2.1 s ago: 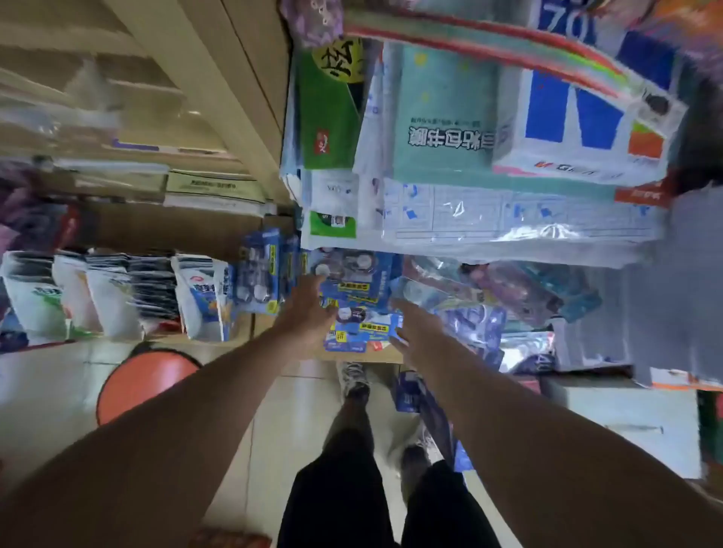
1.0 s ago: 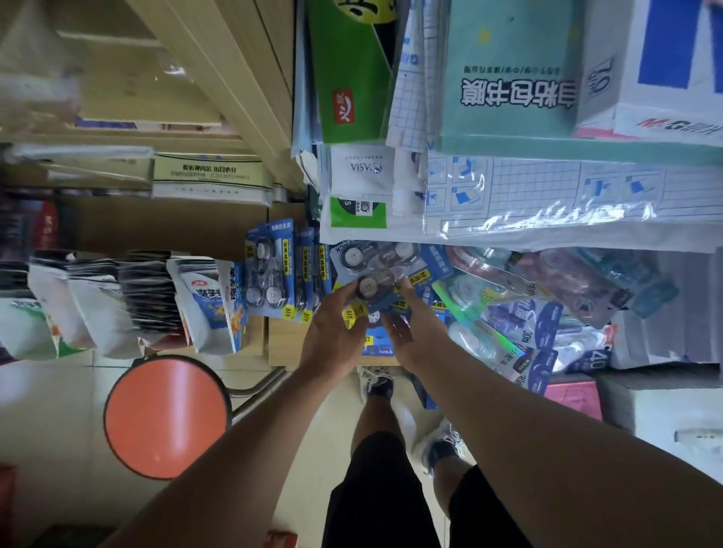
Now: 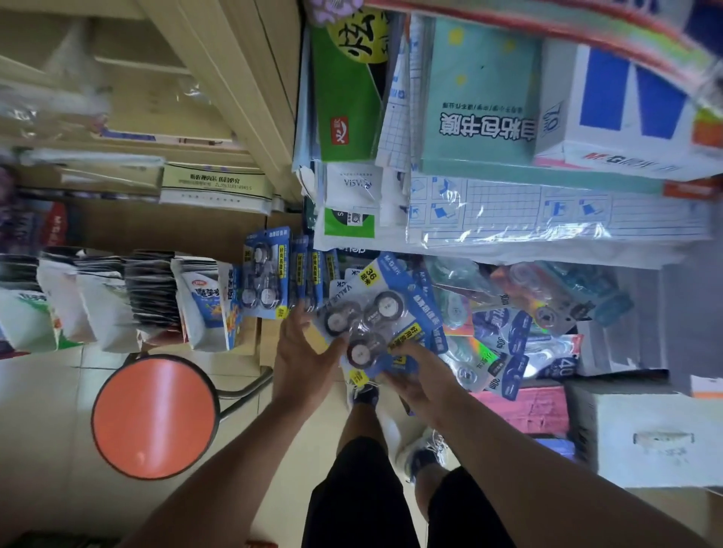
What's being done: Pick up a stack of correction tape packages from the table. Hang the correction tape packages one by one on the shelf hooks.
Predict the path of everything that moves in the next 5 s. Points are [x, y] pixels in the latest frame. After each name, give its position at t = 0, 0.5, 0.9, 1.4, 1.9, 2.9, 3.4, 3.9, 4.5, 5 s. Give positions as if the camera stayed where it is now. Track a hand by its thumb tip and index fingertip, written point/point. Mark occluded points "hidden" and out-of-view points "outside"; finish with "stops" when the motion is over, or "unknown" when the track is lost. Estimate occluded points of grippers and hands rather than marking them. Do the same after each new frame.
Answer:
blue three-piece correction tape pack: [367, 320] [410, 366] [380, 345] [360, 339] [364, 338] [371, 338] [479, 363] outside hidden hidden
teal correction tape pack: hidden [460, 278] [460, 278] [445, 278] [466, 320] [451, 319] outside hidden hidden hidden
left hand: [346, 332]/[299, 299] [419, 345]/[400, 334] [384, 347]/[361, 338] [364, 334]/[335, 336] [360, 321]/[340, 329] [375, 337]/[341, 336] [504, 373]/[460, 364] unknown
right hand: [387, 355]/[390, 347] [436, 343]/[422, 346] [455, 300]/[444, 315] [442, 256]/[436, 270] [455, 319]/[455, 322] [434, 347]/[461, 313] [651, 444]/[644, 352] unknown

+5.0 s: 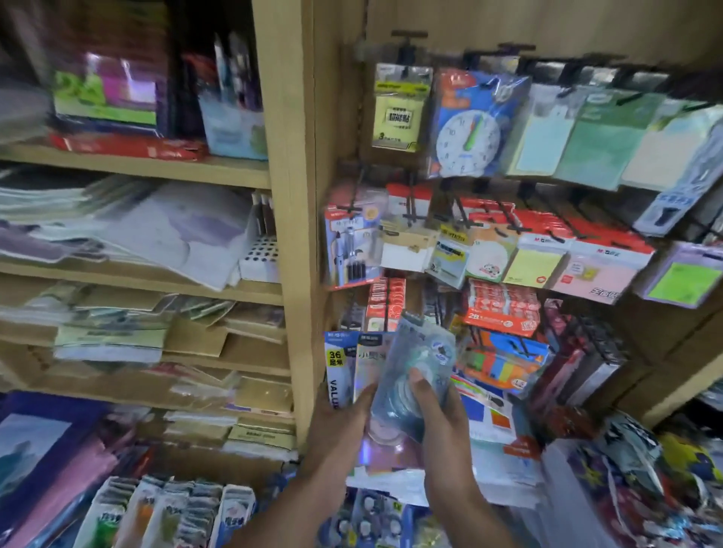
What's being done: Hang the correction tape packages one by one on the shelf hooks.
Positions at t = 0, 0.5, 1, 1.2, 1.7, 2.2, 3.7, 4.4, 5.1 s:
blue three-piece correction tape pack: [340, 373] [307, 275] [346, 162] [347, 133] [308, 34] outside outside outside outside
teal correction tape pack: [412, 376] [414, 244] [497, 105] [532, 49] outside outside outside outside outside
pink correction tape pack: [375, 407] [367, 318] [429, 208] [431, 174] [416, 78] [394, 0] outside [308, 7] outside
left hand: [385, 378]/[364, 382] [383, 319]/[357, 288] [456, 180]/[390, 153] [453, 151]/[409, 127] [458, 40]/[402, 61] outside outside outside outside
right hand: [409, 370]/[415, 358] [403, 256]/[417, 242] [485, 111]/[474, 105] [511, 65]/[503, 48] outside outside outside outside outside

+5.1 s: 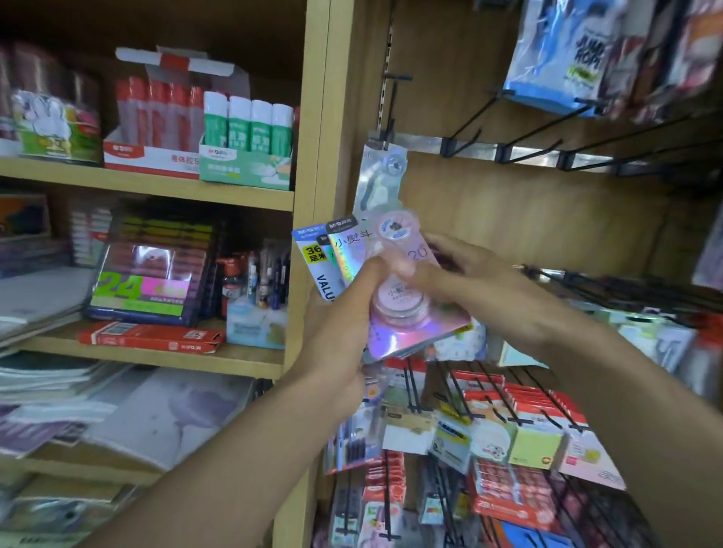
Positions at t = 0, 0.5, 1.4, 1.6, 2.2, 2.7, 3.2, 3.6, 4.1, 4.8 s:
blue three-piece correction tape pack: [323, 271] [331, 281] [314, 289] [305, 284] [294, 283] [293, 279] [299, 272] [294, 268] [315, 283] [329, 304]
pink correction tape pack: [398, 282] [422, 261] [421, 236] [421, 198] [396, 164] [395, 165] [388, 170] [381, 177] [385, 181] [385, 181]
green correction tape pack: hidden [364, 259] [382, 303] [380, 291] [367, 287] [366, 287] [368, 284] [360, 285] [382, 295] [372, 284]
left hand: [404, 258]/[394, 263] [397, 270]/[386, 268] [391, 282]/[366, 272] [386, 283]/[361, 272] [373, 283]/[350, 267] [381, 282]/[350, 267] [376, 280]/[350, 259] [363, 285]/[350, 264] [386, 294]/[367, 272] [384, 280]/[359, 268]
right hand: [392, 260]/[379, 245] [422, 259]/[415, 247] [412, 237]/[414, 232] [416, 207]/[411, 205] [395, 177]/[398, 178] [399, 184]/[401, 184] [379, 186]/[380, 191] [378, 185]/[377, 197] [403, 187]/[402, 186] [401, 312]/[400, 249]

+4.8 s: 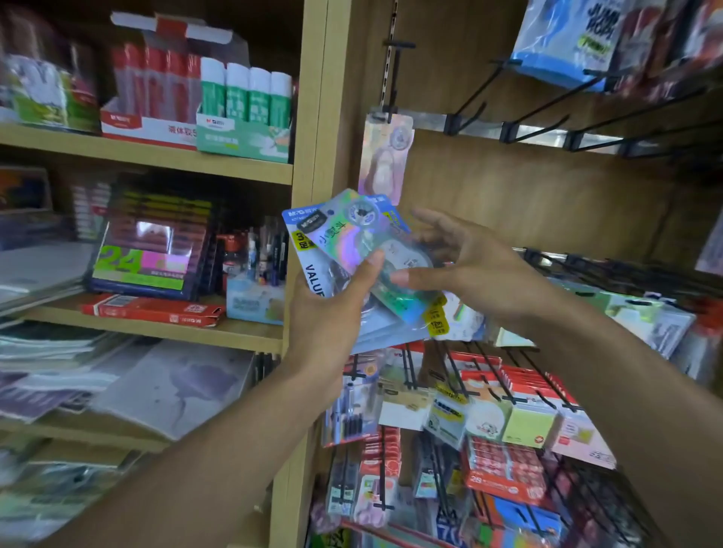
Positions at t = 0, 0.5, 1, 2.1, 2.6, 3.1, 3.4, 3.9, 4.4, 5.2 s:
blue three-piece correction tape pack: [328, 277] [327, 273] [322, 259] [336, 253] [316, 258] [311, 274] [346, 268] [386, 247] [428, 257] [482, 152]
blue three-piece correction tape pack: hidden [356, 339] [352, 327] [359, 321] [333, 331] [324, 354] [369, 354] [404, 330] [360, 280] [387, 286]
blue three-piece correction tape pack: hidden [360, 350] [356, 339] [362, 333] [336, 341] [326, 363] [371, 361] [409, 343] hidden hidden
green correction tape pack: [371, 255] [396, 158] [392, 148] [395, 147] [386, 155] [388, 162] [388, 156] stops
left hand: [383, 253]/[359, 242] [343, 270]/[321, 257] [336, 259]/[315, 245] [350, 256]/[326, 238] [332, 268]/[311, 244] [325, 290]/[306, 261] [358, 291]/[339, 263] [392, 260]/[370, 244] [404, 262]/[382, 258] [390, 281]/[364, 262]
right hand: [400, 286]/[401, 223] [385, 181]/[424, 136] [383, 180]/[422, 135] [380, 159]/[420, 126] [382, 170]/[410, 135] [379, 172]/[403, 148] [383, 163]/[407, 142] [397, 270]/[412, 214] [454, 269]/[460, 225] [486, 162]/[534, 141]

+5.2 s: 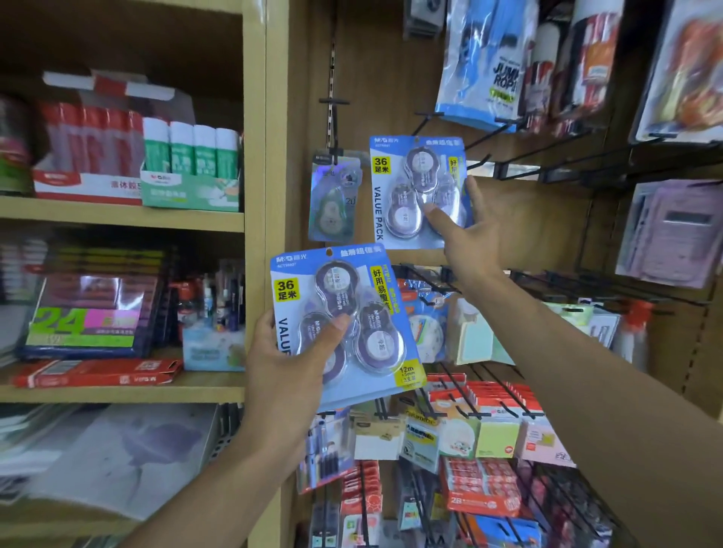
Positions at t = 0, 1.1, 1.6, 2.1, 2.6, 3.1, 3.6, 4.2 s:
blue three-piece correction tape pack: [419, 192] [395, 204] [395, 208] [389, 198] stops
blue three-piece correction tape pack: [345, 325] [316, 312] [347, 312] [374, 290] [373, 266] [378, 267] [382, 238] [417, 194]
blue three-piece correction tape pack: hidden hidden hidden hidden [321, 296] [335, 307] [347, 311] [333, 306]
left hand: [346, 321]/[320, 304] [321, 317]/[296, 292] [350, 318]/[324, 293] [371, 287]/[347, 278] [361, 281]/[344, 271] [365, 311]/[343, 281] [359, 311]/[337, 280] [335, 315]/[315, 287]
right hand: [423, 200]/[463, 178] [399, 219]/[434, 195] [407, 222]/[459, 200] [401, 260]/[405, 245] [395, 289]/[418, 265] [399, 276]/[415, 240] [402, 255]/[423, 208] [421, 203]/[452, 178]

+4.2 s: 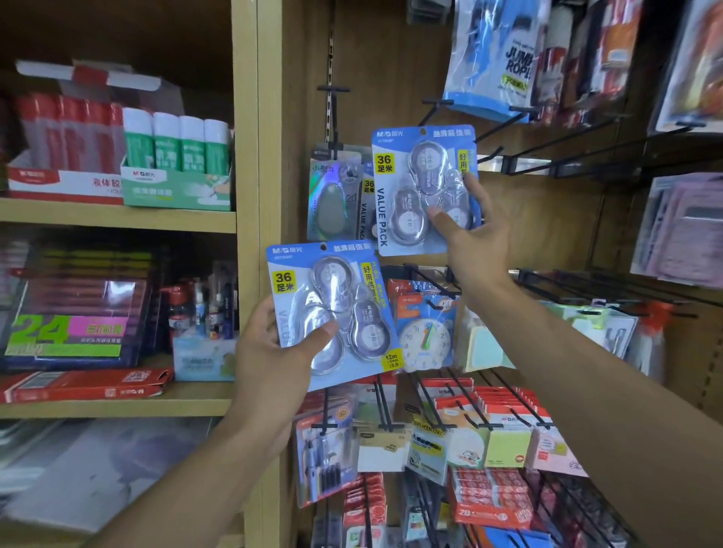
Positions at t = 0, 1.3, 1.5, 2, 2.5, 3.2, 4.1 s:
blue three-piece correction tape pack: [425, 190] [401, 196] [400, 199] [408, 175] hidden hidden hidden
blue three-piece correction tape pack: [333, 313] [349, 303] [341, 303] [381, 258] [426, 200] [420, 207] [398, 207]
left hand: [336, 323]/[314, 292] [342, 324]/[324, 283] [336, 324]/[317, 279] [379, 278]/[352, 250] [416, 217]/[389, 190] [407, 221]/[374, 187] [409, 281]/[394, 267]
right hand: [429, 200]/[461, 172] [398, 216]/[429, 180] [397, 223]/[427, 186] [438, 208]/[444, 190] [435, 224]/[474, 172] [430, 225]/[463, 180] [403, 223]/[419, 187]

